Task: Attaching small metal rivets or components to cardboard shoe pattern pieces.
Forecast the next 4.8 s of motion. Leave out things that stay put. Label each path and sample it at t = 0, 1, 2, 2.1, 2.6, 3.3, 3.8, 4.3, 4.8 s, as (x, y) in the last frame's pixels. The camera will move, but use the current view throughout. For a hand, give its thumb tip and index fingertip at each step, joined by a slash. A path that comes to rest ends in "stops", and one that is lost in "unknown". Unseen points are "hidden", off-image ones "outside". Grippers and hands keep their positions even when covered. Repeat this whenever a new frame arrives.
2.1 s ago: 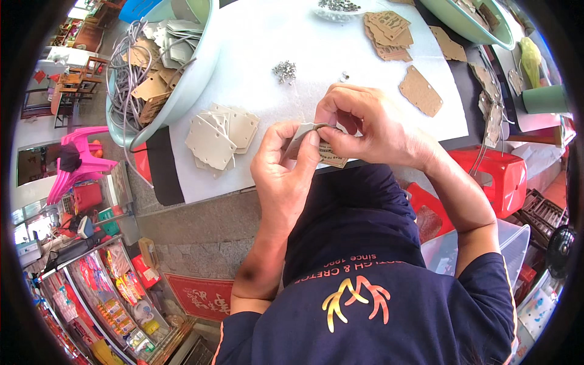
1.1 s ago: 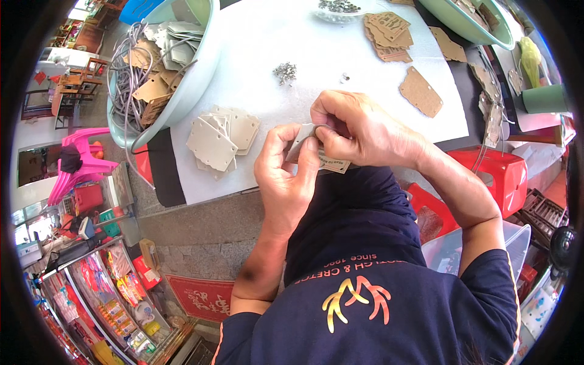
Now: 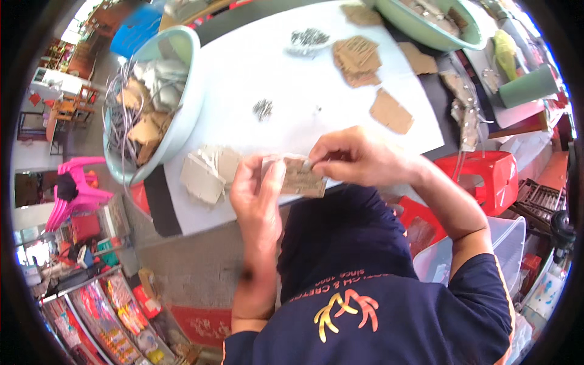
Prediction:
brown printed cardboard piece: (360, 51) (358, 51) (294, 195) (281, 203) (269, 222) (256, 192) (252, 175) (245, 217) (255, 205)
pale grey perforated card piece: (203, 179) (203, 179) (203, 179) (203, 179) (199, 183) (273, 161) (282, 170) (280, 184) (284, 171)
left hand: (274, 165)/(271, 156) (287, 166)/(287, 147) (294, 201)/(301, 180) (276, 211)/(287, 194) (262, 230)/(271, 214) (239, 208)/(242, 169) (237, 188)/(243, 162) (225, 221)/(247, 219) (240, 213)/(250, 164)
right hand: (322, 173)/(316, 165) (372, 53)/(380, 40) (287, 177)/(281, 173) (266, 184)/(262, 180) (237, 176)/(216, 180) (323, 178)/(316, 172) (314, 187)/(302, 168) (308, 188)/(297, 181) (322, 179)/(301, 169)

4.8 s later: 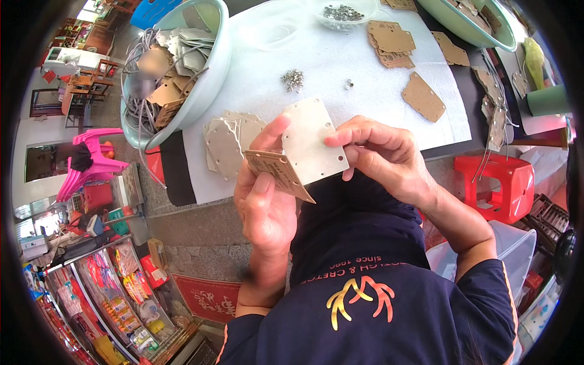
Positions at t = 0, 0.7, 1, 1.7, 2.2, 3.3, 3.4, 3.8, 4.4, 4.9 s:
brown printed cardboard piece: (278, 174) (308, 174) (312, 200) (294, 147) (330, 205) (312, 133) (310, 134) (307, 134) (339, 162) (329, 138)
pale grey perforated card piece: (313, 141) (299, 133) (301, 148) (308, 146) (306, 176) (293, 129) (295, 130) (301, 131) (336, 153) (318, 139)
left hand: (262, 180)/(277, 129) (296, 182)/(305, 168) (302, 202)/(310, 188) (290, 169)/(285, 132) (293, 202)/(285, 199) (281, 146)/(295, 122) (282, 147)/(295, 123) (285, 150)/(295, 124) (317, 154)/(312, 120) (319, 153)/(320, 125)
right hand: (351, 154)/(331, 140) (341, 146)/(336, 123) (342, 149)/(329, 125) (331, 160)/(328, 141) (344, 162)/(353, 160) (349, 145)/(348, 138) (347, 146)/(345, 137) (341, 144)/(340, 138) (345, 146)/(336, 123) (352, 121)/(350, 127)

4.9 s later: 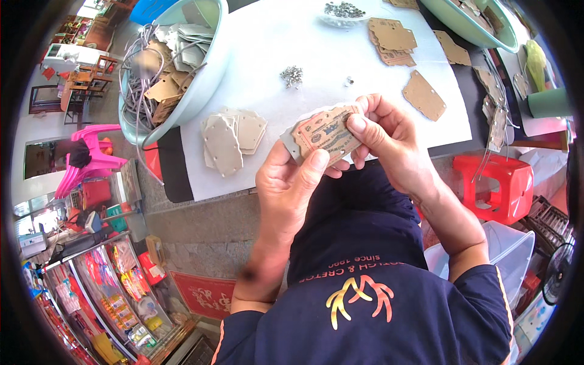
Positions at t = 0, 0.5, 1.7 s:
brown printed cardboard piece: (328, 134) (335, 150) (337, 145)
pale grey perforated card piece: (318, 135) (326, 147) (329, 142)
left hand: (318, 149)/(320, 122) (316, 147)/(327, 133) (290, 138)/(333, 129)
right hand: (353, 118)/(350, 124) (344, 145)/(337, 119) (358, 131)/(346, 110)

